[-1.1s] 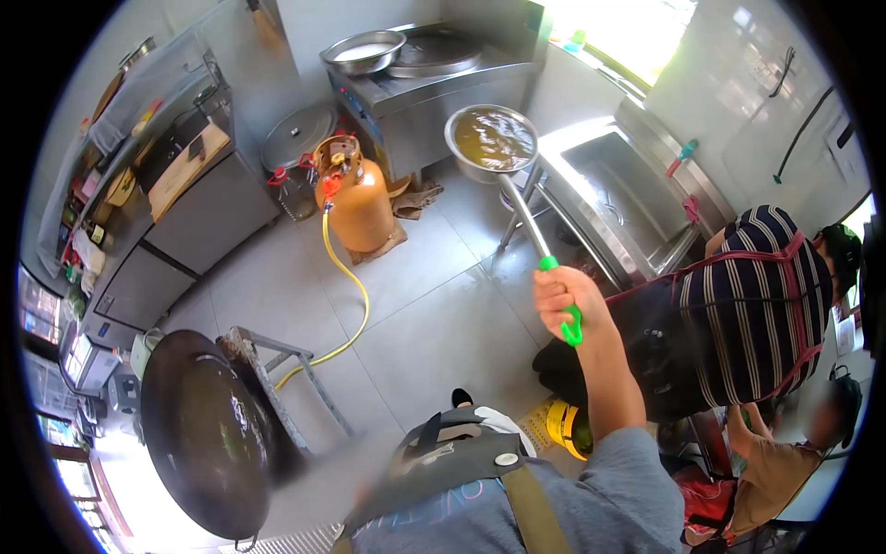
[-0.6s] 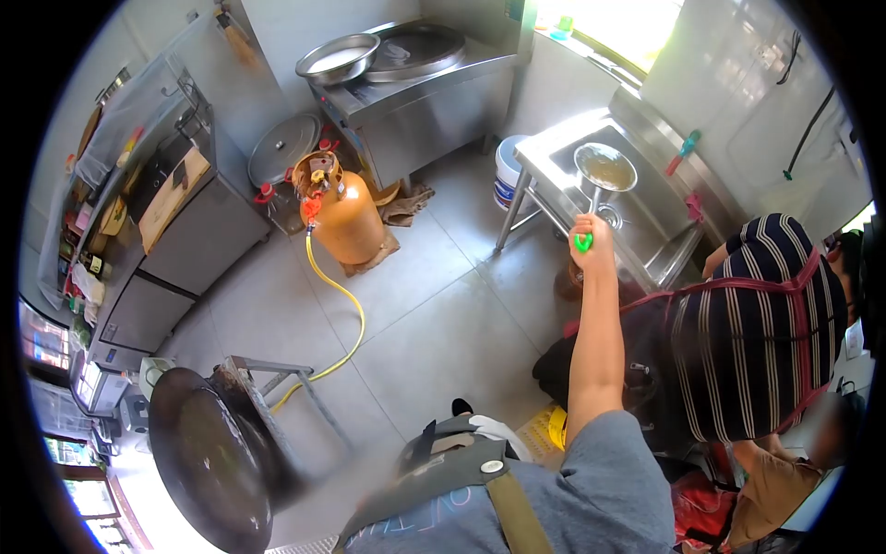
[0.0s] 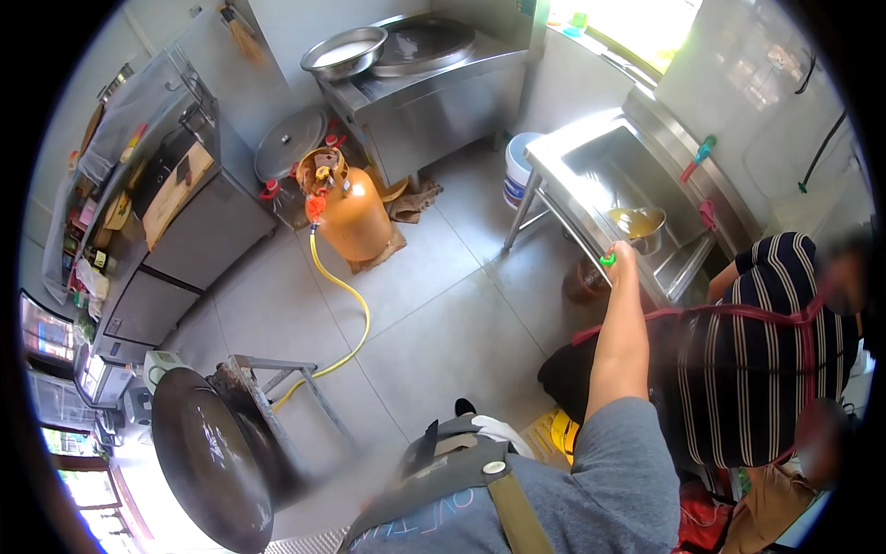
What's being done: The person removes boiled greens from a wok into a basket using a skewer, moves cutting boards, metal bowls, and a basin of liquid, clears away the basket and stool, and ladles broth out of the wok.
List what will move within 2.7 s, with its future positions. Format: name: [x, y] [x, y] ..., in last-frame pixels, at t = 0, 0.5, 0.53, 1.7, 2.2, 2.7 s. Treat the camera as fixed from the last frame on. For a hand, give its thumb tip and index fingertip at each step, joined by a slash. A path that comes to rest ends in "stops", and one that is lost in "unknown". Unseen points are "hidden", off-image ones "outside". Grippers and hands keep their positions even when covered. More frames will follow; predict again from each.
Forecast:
steel ladle with green handle: [627, 238] [627, 203] [626, 201] [184, 447] [213, 504] [222, 536]
left hand: [385, 487]/[381, 490] [390, 499]/[385, 502] [390, 501]/[386, 504] [394, 552]/[394, 549] outside/[395, 552] outside
right hand: [613, 247]/[612, 246] [615, 276]/[625, 273] [613, 274]/[623, 271] [225, 446]/[221, 432] [244, 508]/[240, 505] [254, 541]/[253, 540]

